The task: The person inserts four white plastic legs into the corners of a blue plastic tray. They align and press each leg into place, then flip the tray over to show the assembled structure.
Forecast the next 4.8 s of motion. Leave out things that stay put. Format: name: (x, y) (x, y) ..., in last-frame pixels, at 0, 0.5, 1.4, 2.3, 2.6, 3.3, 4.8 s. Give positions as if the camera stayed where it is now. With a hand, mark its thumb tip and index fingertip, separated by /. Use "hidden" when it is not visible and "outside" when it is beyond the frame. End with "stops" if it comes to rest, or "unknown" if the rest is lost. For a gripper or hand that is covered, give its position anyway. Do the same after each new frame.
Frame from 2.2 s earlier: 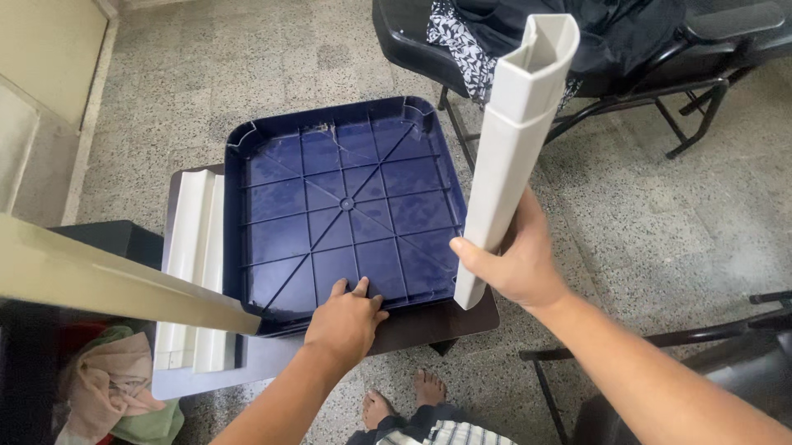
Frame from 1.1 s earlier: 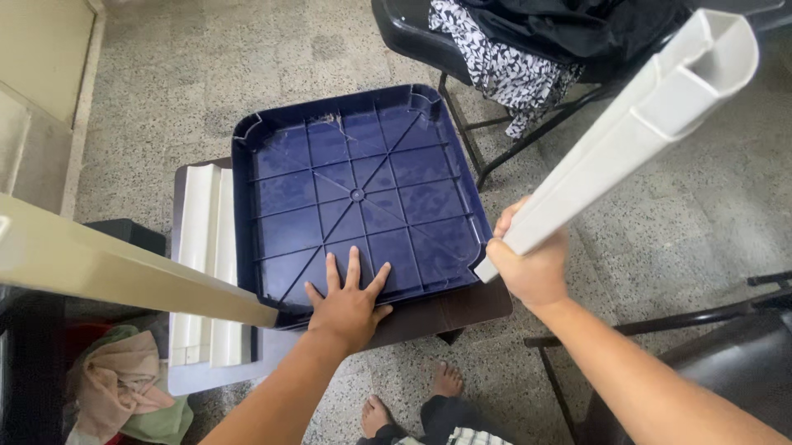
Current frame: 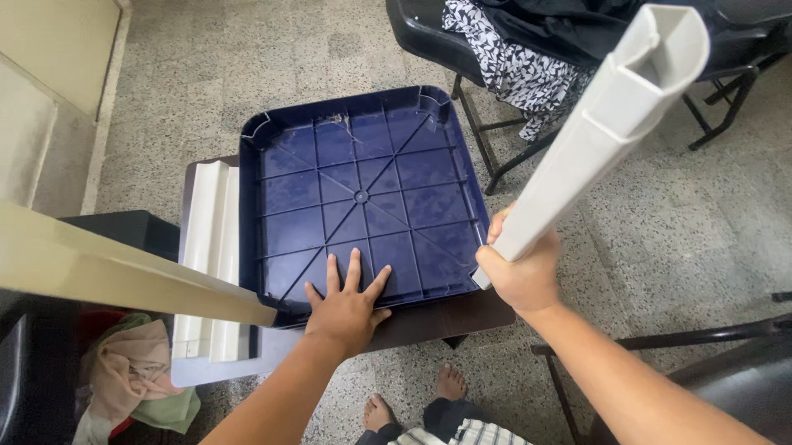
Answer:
white plastic leg: (588, 151) (597, 160) (604, 161) (610, 142) (603, 158) (597, 151) (395, 243)
left hand: (388, 315)/(387, 269) (387, 316)/(387, 270) (387, 317)/(390, 268) (387, 317)/(389, 269) (387, 317)/(388, 269) (387, 315)/(389, 267) (392, 201)/(407, 218)
right hand: (485, 248)/(500, 230) (488, 250)/(501, 231) (482, 254)/(496, 239) (492, 242)/(502, 224) (484, 252)/(494, 236) (484, 250)/(494, 225) (401, 266)/(397, 267)

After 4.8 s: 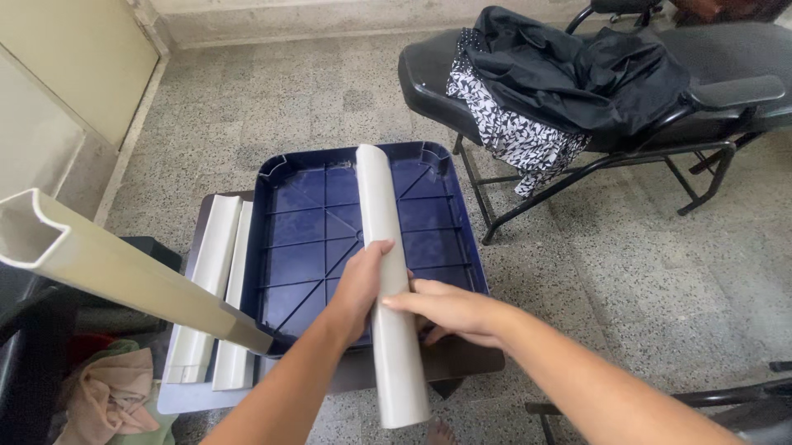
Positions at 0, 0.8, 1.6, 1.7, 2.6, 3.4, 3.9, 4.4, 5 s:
white plastic leg: (390, 282) (400, 278) (590, 192) (576, 191) (501, 245) (574, 220) (569, 228) (575, 232) (570, 212)
left hand: (389, 243)/(402, 259) (400, 268)/(423, 283) (384, 341)/(384, 316) (385, 342)/(387, 313) (387, 348)/(392, 309) (388, 348)/(393, 309) (387, 347)/(392, 308) (388, 346)/(392, 308) (537, 296)/(533, 221)
right hand: (393, 304)/(390, 305) (447, 286)/(449, 244) (494, 270)/(508, 251) (485, 275)/(499, 256) (460, 286)/(479, 266) (475, 291)/(489, 270) (467, 285)/(489, 266) (491, 275)/(511, 257) (529, 214)/(589, 159)

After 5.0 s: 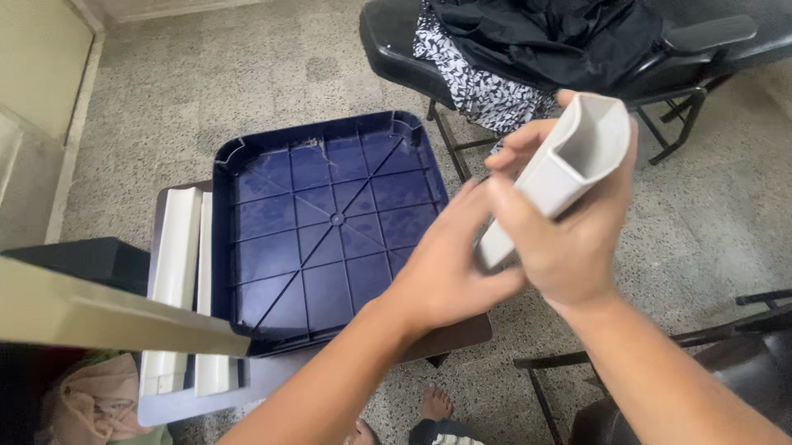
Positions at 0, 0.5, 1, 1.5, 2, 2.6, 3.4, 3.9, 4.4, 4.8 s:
white plastic leg: (551, 183) (550, 192) (532, 206) (521, 213) (523, 214) (515, 217) (500, 208) (483, 257) (490, 254) (510, 198)
left hand: (521, 275)/(512, 194) (550, 241)/(557, 168) (494, 280)/(487, 242) (481, 286)/(487, 244) (479, 293)/(477, 252) (480, 291)/(484, 262) (519, 257)/(519, 233) (506, 265)/(512, 243) (504, 269)/(512, 245) (476, 302)/(463, 250)
right hand: (507, 192)/(570, 123) (500, 197)/(527, 168) (488, 200)/(525, 158) (479, 199)/(525, 161) (480, 194)/(528, 157) (475, 201)/(526, 156) (458, 204)/(481, 142) (390, 199)/(414, 88) (316, 176)/(356, 22) (503, 181)/(590, 50)

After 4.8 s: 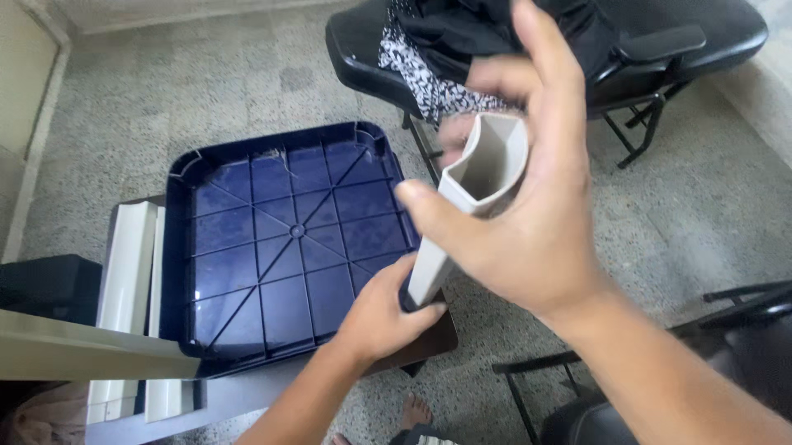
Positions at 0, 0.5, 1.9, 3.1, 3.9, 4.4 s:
white plastic leg: (460, 210) (464, 220) (468, 220) (457, 204) (509, 200) (519, 205)
left hand: (436, 313)/(425, 260) (407, 330)/(403, 291) (406, 327)/(402, 288) (403, 324)/(397, 286) (387, 335)/(384, 319) (375, 336)/(360, 312)
right hand: (430, 200)/(503, 71) (417, 211)/(460, 165) (419, 225)/(466, 173) (422, 199)/(460, 170) (468, 302)/(432, 260) (441, 294)/(423, 270)

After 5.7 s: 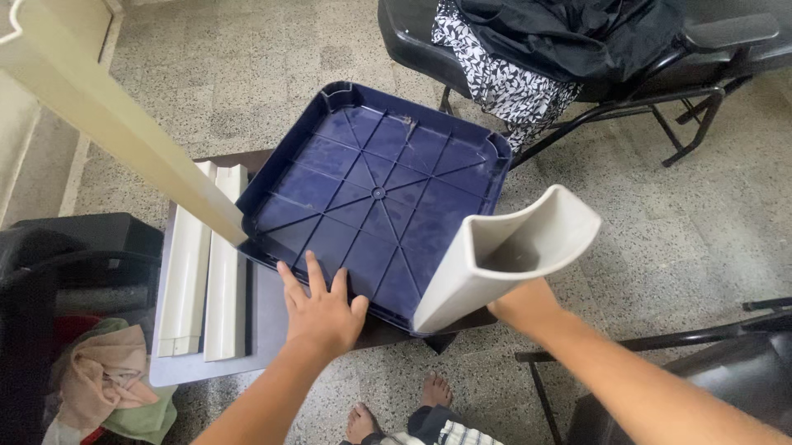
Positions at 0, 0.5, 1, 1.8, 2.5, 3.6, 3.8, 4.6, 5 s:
blue plastic tray: (377, 200) (385, 211) (365, 218) (353, 218) (344, 215) (345, 207) stops
white plastic leg: (489, 262) (353, 318) (264, 327) (129, 298) (51, 267) (55, 254) stops
white plastic leg: (189, 260) (189, 260) (189, 260) (189, 260) (189, 260) (189, 260) (189, 260) (185, 273) (180, 281)
left hand: (362, 297)/(339, 269) (335, 312)/(314, 263) (339, 371)/(326, 347) (296, 347)/(286, 332) (262, 326)/(239, 301) (271, 306)/(239, 296) (270, 313)/(230, 292) (206, 343)/(167, 344) (176, 335)/(190, 333)
right hand: (472, 276)/(468, 264) (436, 333)/(434, 316) (416, 327)/(426, 300) (398, 313)/(413, 294) (419, 317)/(421, 313) (429, 306)/(437, 299) (425, 306)/(432, 298) stops

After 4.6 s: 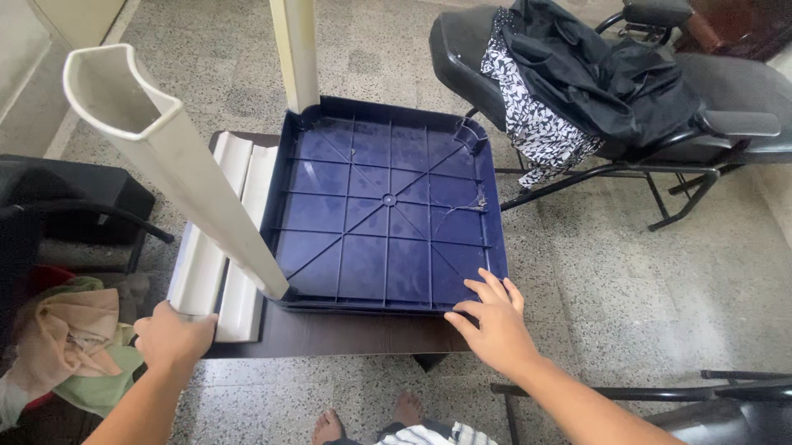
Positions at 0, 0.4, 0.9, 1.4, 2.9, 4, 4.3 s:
white plastic leg: (207, 241) (202, 249) (182, 213) (237, 174) (562, 165) (630, 213) (636, 225)
left hand: (213, 317)/(171, 310) (190, 302)/(200, 303) (149, 275)/(171, 270) (147, 251)/(151, 238) (348, 316)/(351, 308) (394, 328)/(398, 290) (394, 327)/(398, 289)
right hand: (451, 320)/(456, 312) (452, 317)/(456, 309) (452, 316)/(457, 307) (388, 254)/(389, 183) (490, 257)/(523, 235) (487, 287)/(506, 279) (489, 294)/(506, 279)

